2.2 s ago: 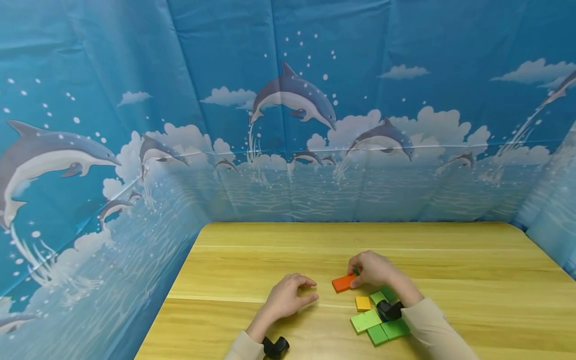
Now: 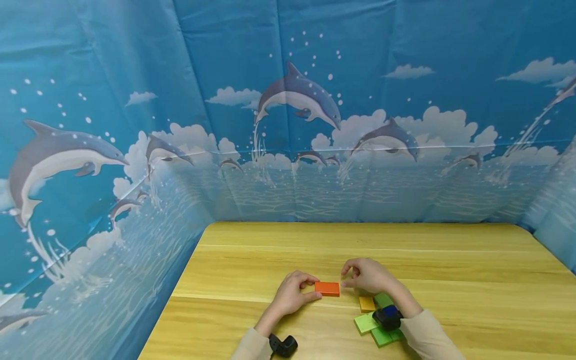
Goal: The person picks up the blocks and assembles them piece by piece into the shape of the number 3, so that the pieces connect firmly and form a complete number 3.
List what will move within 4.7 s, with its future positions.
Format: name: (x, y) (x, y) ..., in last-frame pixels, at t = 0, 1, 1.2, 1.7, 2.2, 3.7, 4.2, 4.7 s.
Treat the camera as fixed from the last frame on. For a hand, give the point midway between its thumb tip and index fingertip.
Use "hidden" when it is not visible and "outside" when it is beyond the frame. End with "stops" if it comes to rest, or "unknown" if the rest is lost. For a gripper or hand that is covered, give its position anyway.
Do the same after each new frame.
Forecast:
teal green square block: hidden (362, 274) (359, 278) (352, 286) (348, 288) stops
right hand: (350, 280) (368, 275) (365, 280) (359, 289) (355, 291) (361, 285) (373, 300) (377, 303)

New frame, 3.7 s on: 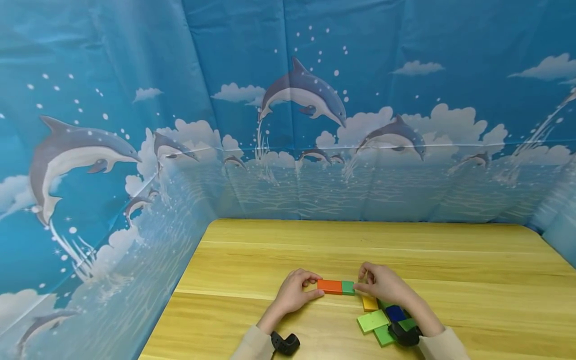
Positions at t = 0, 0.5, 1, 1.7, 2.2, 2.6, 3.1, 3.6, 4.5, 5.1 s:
yellow square block: (370, 303) (370, 303) (370, 303) (359, 302) (361, 302) (369, 294) (367, 281) (357, 275) (353, 275) (352, 275)
right hand: (365, 285) (378, 301) (381, 303) (370, 302) (372, 302) (380, 295) (378, 282) (369, 276) (364, 277) (384, 275)

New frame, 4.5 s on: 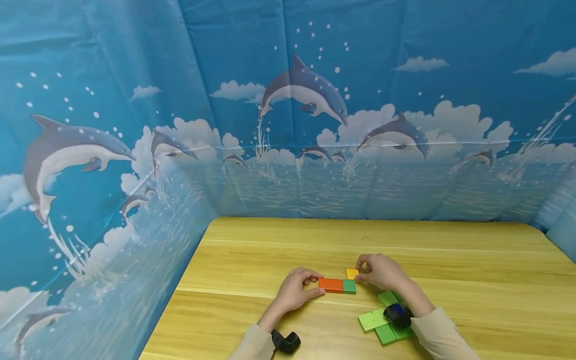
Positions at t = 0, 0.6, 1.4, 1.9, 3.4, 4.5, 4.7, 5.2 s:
light green square block: (388, 298) (388, 298) (384, 295) (371, 293) (357, 300) stops
right hand: (365, 276) (384, 275) (390, 294) (377, 293) (368, 302) unknown

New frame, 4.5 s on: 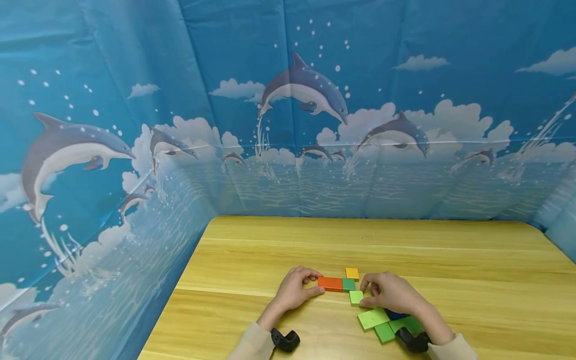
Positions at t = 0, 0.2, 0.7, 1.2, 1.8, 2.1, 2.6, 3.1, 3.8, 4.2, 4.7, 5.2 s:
light green rectangular block: (373, 318) (373, 318) (370, 317) (383, 313) (381, 307) stops
green square block: (384, 333) (384, 333) (384, 333) (384, 333) (384, 333) (384, 332) (375, 328) (363, 321) (360, 314) stops

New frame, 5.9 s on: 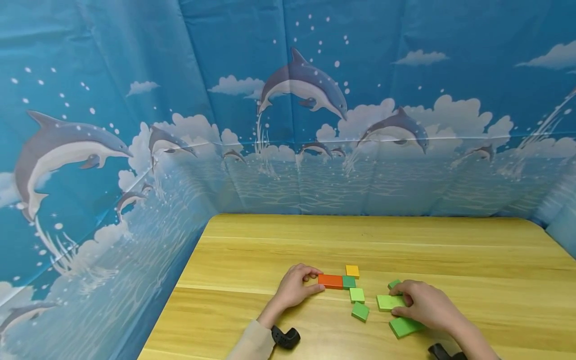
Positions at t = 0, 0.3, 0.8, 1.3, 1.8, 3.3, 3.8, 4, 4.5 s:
light green rectangular block: (391, 302) (390, 302) (391, 303) (389, 304) (368, 323) (342, 336) (335, 324) (334, 322) (337, 319)
right hand: (397, 305) (398, 306) (398, 308) (396, 307) (377, 324) (357, 337) (351, 327) (351, 324) (352, 321)

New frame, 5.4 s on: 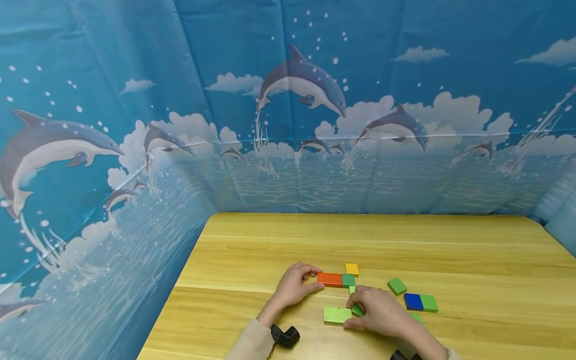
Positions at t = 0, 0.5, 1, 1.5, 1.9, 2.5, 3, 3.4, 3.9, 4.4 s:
green square block: (397, 286) (397, 286) (397, 286) (397, 286) (397, 286) (394, 287) (386, 297) (383, 310) (383, 326) (364, 344)
right hand: (353, 319) (353, 319) (353, 318) (357, 305) (392, 277) (401, 287) (393, 299) (390, 311) (390, 328) (371, 346)

